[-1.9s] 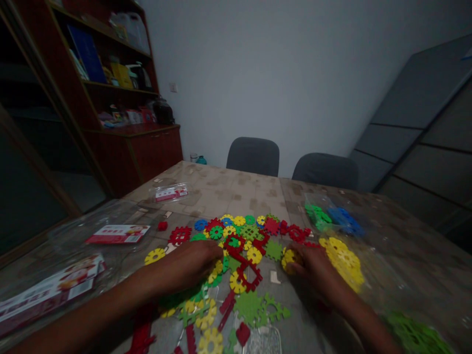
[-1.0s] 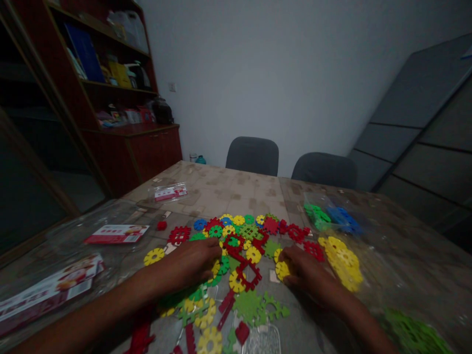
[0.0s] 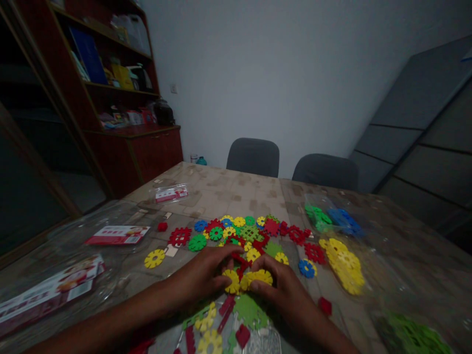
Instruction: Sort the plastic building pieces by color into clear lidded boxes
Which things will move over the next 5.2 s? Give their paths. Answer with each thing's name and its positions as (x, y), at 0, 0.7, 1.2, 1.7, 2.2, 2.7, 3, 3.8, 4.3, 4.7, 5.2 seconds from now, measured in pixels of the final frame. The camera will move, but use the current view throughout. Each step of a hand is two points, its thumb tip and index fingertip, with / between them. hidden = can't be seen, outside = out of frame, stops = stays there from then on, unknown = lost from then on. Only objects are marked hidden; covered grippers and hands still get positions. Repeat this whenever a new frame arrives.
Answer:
bunch of yellow snowflake discs: (257, 279) (255, 283) (350, 264) hidden hidden hidden hidden hidden hidden hidden hidden
yellow snowflake disc: (232, 281) (245, 284) hidden hidden hidden hidden hidden hidden hidden hidden hidden
bunch of yellow snowflake discs: hidden hidden hidden (281, 261) (268, 259) (255, 257) (284, 265) (287, 267) (283, 263) (252, 280) (268, 263)
yellow snowflake disc: hidden hidden hidden (210, 273) (212, 272) (214, 270) (198, 319) (205, 312) (211, 303) (234, 282) hidden
left hand: (225, 280)/(244, 256) (237, 281)/(249, 256) (209, 261)/(222, 252) (204, 282)/(218, 263) (205, 276)/(213, 267) (212, 269)/(222, 270) (189, 326)/(211, 329) (190, 317)/(211, 312) (198, 301)/(209, 299) (232, 283)/(228, 275) (236, 283)/(239, 276)
right hand: (255, 286)/(252, 278) (255, 286)/(250, 279) (357, 254)/(349, 248) (289, 271)/(279, 257) (270, 264)/(257, 262) (261, 267)/(256, 267) (285, 261)/(281, 272) (292, 279)/(293, 273) (284, 266)/(286, 273) (248, 286)/(251, 287) (270, 269)/(264, 267)

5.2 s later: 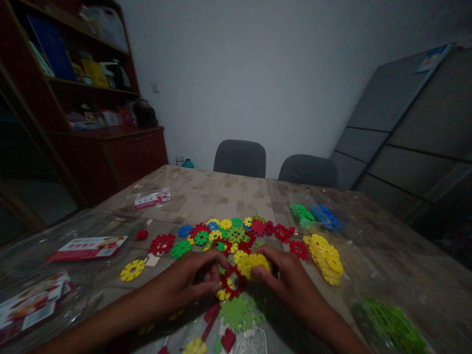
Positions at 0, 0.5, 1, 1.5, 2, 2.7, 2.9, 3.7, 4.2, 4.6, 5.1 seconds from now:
bunch of yellow snowflake discs: (253, 265) (357, 232) (321, 248) hidden hidden hidden hidden hidden hidden hidden hidden
red toothed square frame: (233, 282) (233, 282) (233, 282) (233, 283) (245, 285) (232, 277) (226, 279) (230, 289) (230, 289) (227, 288) (230, 295)
red toothed square frame: (220, 248) (220, 248) (220, 248) (219, 250) (215, 254) (222, 273) hidden hidden hidden hidden hidden
red toothed square frame: (247, 243) (247, 243) (247, 243) (247, 243) (247, 243) (247, 243) (247, 243) (247, 243) (255, 259) (228, 283) hidden
solid red toothed square: hidden hidden hidden hidden hidden hidden hidden (198, 236) (196, 236) (206, 241) (209, 262)
left hand: (221, 287)/(224, 280) (207, 263)/(211, 262) (172, 269)/(186, 258) (194, 269)/(216, 249) (208, 267)/(220, 244) (210, 291)/(227, 251) (199, 254)/(213, 231) (196, 254)/(210, 231) (198, 244)/(201, 230) (205, 251)/(211, 230) (202, 276)/(215, 256)
right hand: (255, 270)/(249, 268) (355, 232)/(353, 232) (317, 250)/(307, 242) (235, 295)/(227, 281) (248, 312)/(240, 286) (235, 296)/(229, 261) (229, 298)/(221, 269) (248, 252)/(246, 230) (258, 274)/(248, 252) (233, 314)/(224, 270) (230, 321)/(218, 281)

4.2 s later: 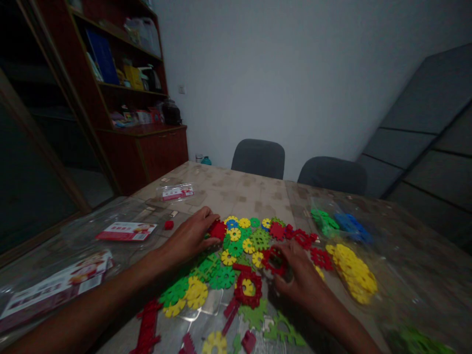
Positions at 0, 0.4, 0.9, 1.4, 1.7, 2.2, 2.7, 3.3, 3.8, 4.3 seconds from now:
red toothed square frame: (249, 288) (246, 286) (249, 294) (255, 289) (253, 289) (255, 294) (371, 249) (402, 243) outside (464, 276)
red toothed square frame: (275, 262) (247, 281) hidden hidden hidden hidden hidden hidden hidden hidden
solid red toothed square: (218, 231) (227, 237) (229, 258) (228, 259) (229, 259) (228, 259) stops
left hand: (219, 239)/(222, 226) (226, 246)/(232, 227) (222, 271)/(234, 252) (223, 271)/(234, 253) (224, 271)/(236, 253) (222, 269)/(235, 251) (222, 268)/(235, 252) (222, 267)/(233, 250) (221, 266)/(233, 249) (218, 263)/(232, 249)
right hand: (278, 277)/(268, 254) (253, 313)/(244, 268) (250, 320)/(239, 278) (260, 331)/(249, 269) (254, 309)/(247, 278) (257, 318)/(251, 295) (363, 261)/(354, 244) (396, 244)/(396, 244) outside/(469, 253) (453, 279)/(445, 272)

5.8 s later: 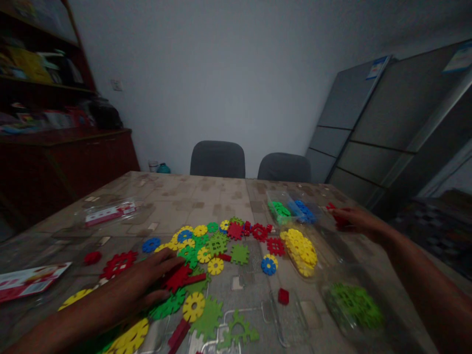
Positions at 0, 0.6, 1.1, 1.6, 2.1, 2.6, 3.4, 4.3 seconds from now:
red toothed square frame: (339, 216) (340, 206) (324, 226) (324, 231) (323, 236) stops
solid red toothed square: (177, 277) (177, 277) (177, 277) (177, 277) (177, 278) (180, 280) (175, 284) (170, 292)
lime green toothed square: (207, 318) (207, 318) (207, 318) (207, 318) (207, 318) (207, 318) (213, 301) (225, 298)
left hand: (165, 287)/(184, 264) (166, 285)/(183, 263) (163, 288)/(184, 264) (162, 288)/(184, 263) (163, 287)/(183, 263) (168, 298)/(188, 264) (163, 299)/(186, 263) (166, 311)/(189, 278)
right hand: (326, 212)/(331, 217) (326, 201)/(328, 206) (316, 226)/(318, 227) (315, 226)/(316, 225) (322, 232)/(323, 232) (254, 297)/(245, 267) (209, 330)/(197, 283) (229, 291)/(218, 276)

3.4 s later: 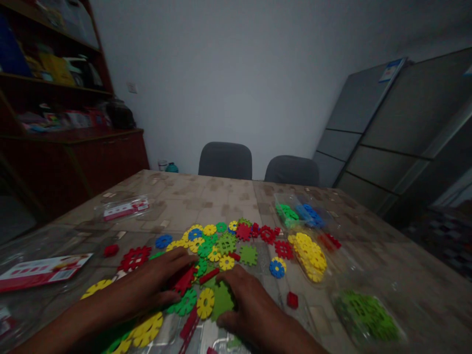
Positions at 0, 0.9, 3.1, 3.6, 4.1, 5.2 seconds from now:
solid red toothed square: (184, 280) (181, 288) hidden hidden (183, 292) (183, 290)
lime green toothed square: (222, 300) (234, 297) hidden (244, 260) (337, 293) (382, 304)
lime green toothed square: (248, 255) (248, 255) (244, 255) (244, 260) (337, 292) (382, 304)
left hand: (174, 294)/(195, 261) (178, 307)/(200, 275) unknown
right hand: (219, 328)/(207, 281) (237, 291)/(226, 276) (249, 256)/(247, 238) (245, 273)/(244, 256) (342, 313)/(321, 273) (402, 319)/(365, 288)

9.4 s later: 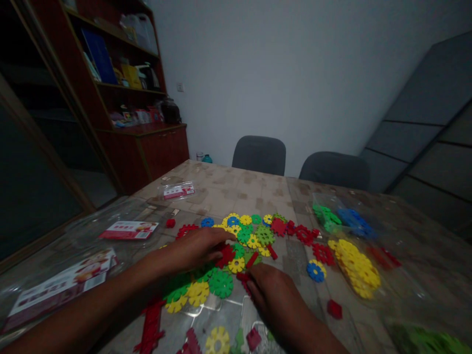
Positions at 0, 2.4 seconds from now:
right hand: (249, 283)/(242, 285) (291, 227)/(285, 226)

